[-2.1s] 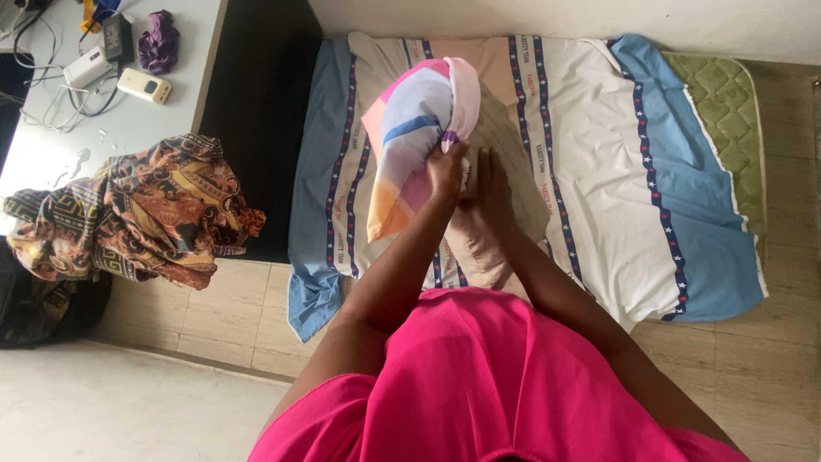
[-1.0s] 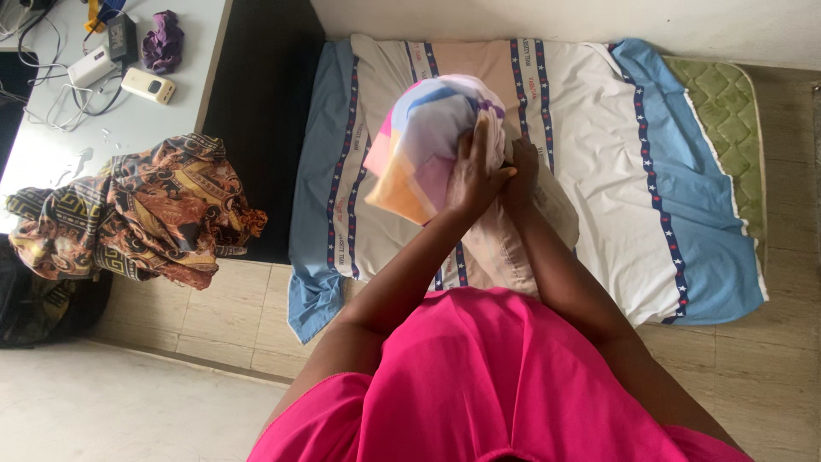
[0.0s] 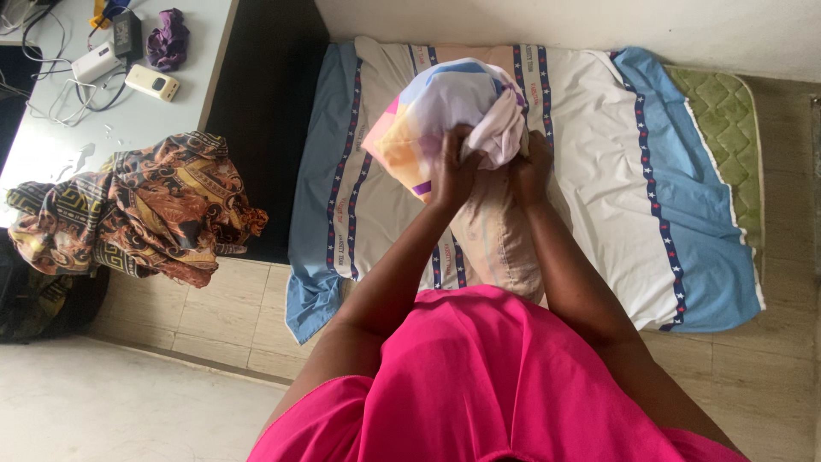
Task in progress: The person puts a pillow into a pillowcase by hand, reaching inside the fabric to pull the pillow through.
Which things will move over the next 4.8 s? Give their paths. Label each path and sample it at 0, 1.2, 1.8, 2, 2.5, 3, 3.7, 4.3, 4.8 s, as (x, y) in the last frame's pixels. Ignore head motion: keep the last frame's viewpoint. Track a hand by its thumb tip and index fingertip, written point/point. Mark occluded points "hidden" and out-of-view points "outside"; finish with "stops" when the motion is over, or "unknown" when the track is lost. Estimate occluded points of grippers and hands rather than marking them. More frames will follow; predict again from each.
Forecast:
multicolored pillowcase: (446, 119) (451, 119) (443, 121) (434, 126) (407, 170) (408, 165) (405, 174) (413, 189) (419, 192)
beige striped pillow: (495, 212) (503, 215) (503, 212) (501, 215) (505, 213) (501, 191) (497, 198) stops
left hand: (481, 153)/(470, 135) (477, 140)/(475, 126) (503, 162)/(484, 131) (496, 167)/(477, 131) (447, 182)/(439, 174) (440, 174)/(433, 170) (439, 178)/(433, 165) (437, 211)/(432, 201) (440, 204)/(434, 194)
right hand: (518, 148)/(515, 144) (510, 144)/(511, 141) (506, 145)/(504, 143) (500, 154)/(500, 147) (469, 173)/(467, 169) (460, 174)/(458, 172) (448, 185)/(451, 175) (462, 205)/(463, 202) (445, 211)/(447, 194)

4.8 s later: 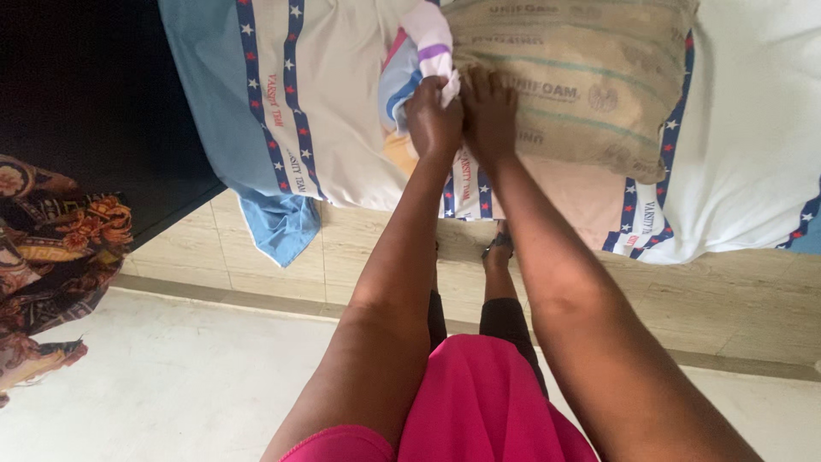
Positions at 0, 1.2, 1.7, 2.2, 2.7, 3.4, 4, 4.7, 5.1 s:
multicolored pillowcase: (413, 74) (426, 78) (427, 82) (427, 96) (427, 97) (413, 136) (410, 136) (410, 81) (414, 143)
beige striped pillow: (562, 83) (566, 90) (569, 95) (569, 115) (567, 114) (570, 159) (572, 174) (527, 194) (462, 197)
left hand: (452, 100)/(443, 79) (452, 115)/(432, 82) (457, 142)/(425, 120) (439, 154)/(406, 142) (444, 167)/(427, 157) (461, 164)/(428, 141) (454, 140)/(405, 118) (544, 164)/(542, 107) (511, 211)/(516, 189)
right hand: (460, 107)/(466, 71) (469, 109)/(471, 83) (471, 134)/(472, 126) (467, 178)/(470, 171) (462, 142)/(481, 104) (485, 135)/(501, 89) (478, 156)/(485, 154) (509, 201)/(514, 195) (505, 219)/(506, 217)

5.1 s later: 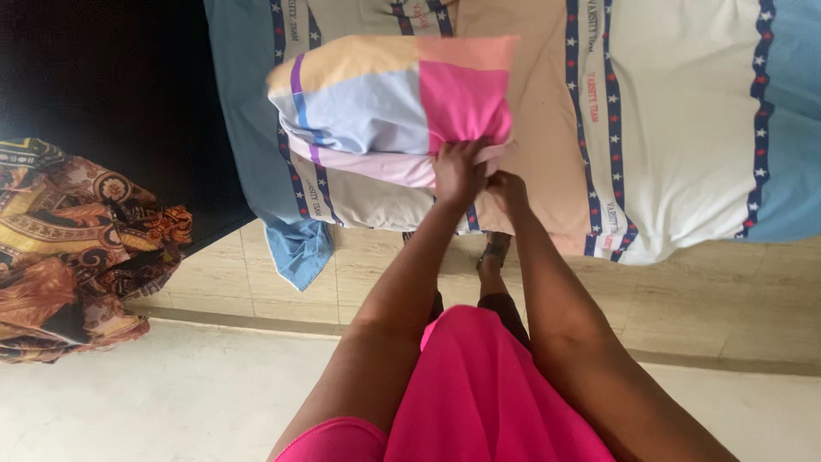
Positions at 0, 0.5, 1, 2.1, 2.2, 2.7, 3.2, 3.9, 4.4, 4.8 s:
multicolored pillowcase: (391, 108) (401, 80) (432, 82) (501, 74) (499, 74) (501, 77) (497, 72) (455, 73) (436, 79) (413, 84)
beige striped pillow: (443, 160) (423, 111) (439, 103) (502, 93) (502, 93) (505, 96) (502, 91) (460, 90) (442, 93) (419, 98)
left hand: (482, 161)/(485, 141) (501, 151)/(502, 133) (366, 77)/(305, 83) (424, 82)/(410, 84) (423, 80)/(411, 84) (440, 104)/(401, 88) (413, 91)/(378, 82) (426, 132)/(421, 136) (408, 126)/(397, 130) (460, 105)/(409, 81)
right hand: (488, 181)/(488, 181) (500, 112)/(511, 103) (532, 117)/(546, 107) (458, 124)/(461, 91) (457, 126)/(460, 93) (458, 123)/(460, 94) (456, 122)/(462, 93) (483, 115)/(480, 110) (531, 100)/(533, 92) (507, 121)/(517, 118)

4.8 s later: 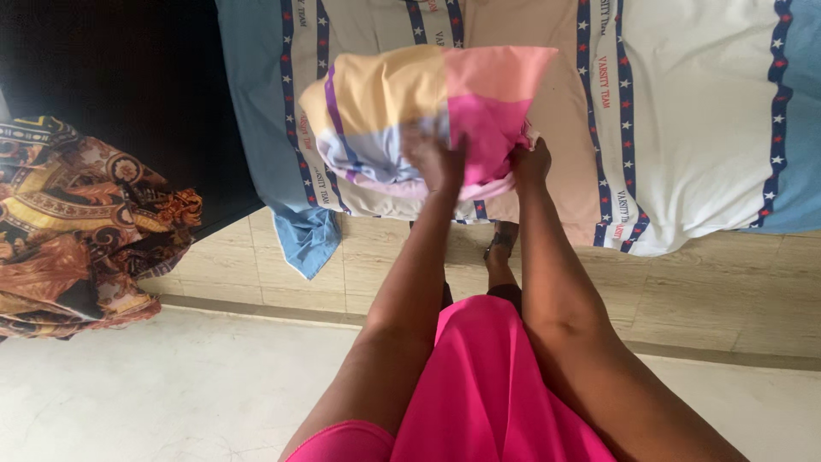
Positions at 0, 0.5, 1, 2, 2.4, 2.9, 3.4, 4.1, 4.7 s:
multicolored pillowcase: (423, 115) (429, 118) (451, 113) (438, 127) (421, 120) (407, 108) (392, 114) (363, 165) (339, 187)
beige striped pillow: (430, 128) (432, 129) (451, 127) (507, 141) (499, 142) (487, 135) (493, 133) (475, 194) (449, 183)
left hand: (469, 134)/(420, 114) (490, 151)/(477, 125) (515, 183)/(507, 133) (472, 139)/(468, 132) (447, 126)/(447, 122) (399, 112)/(397, 104) (378, 143)/(378, 137) (402, 170)/(375, 163) (347, 173)/(345, 172)
right hand: (515, 147)/(525, 143) (520, 141)/(534, 137) (535, 132)/(547, 118) (481, 176)/(517, 127) (498, 157)/(510, 136) (515, 167)/(527, 148) (543, 165)/(546, 149) (515, 196)/(513, 180) (497, 168)/(490, 148)

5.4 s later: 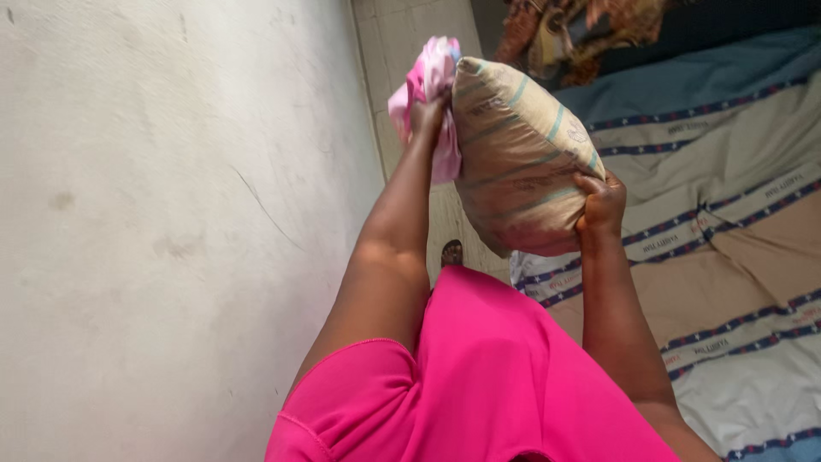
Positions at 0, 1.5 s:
multicolored pillowcase: (426, 96) (294, 60)
beige striped pillow: (523, 160) (390, 144)
left hand: (453, 88)/(436, 80) (316, 114)/(317, 107)
right hand: (579, 174)/(578, 161) (439, 149)/(439, 140)

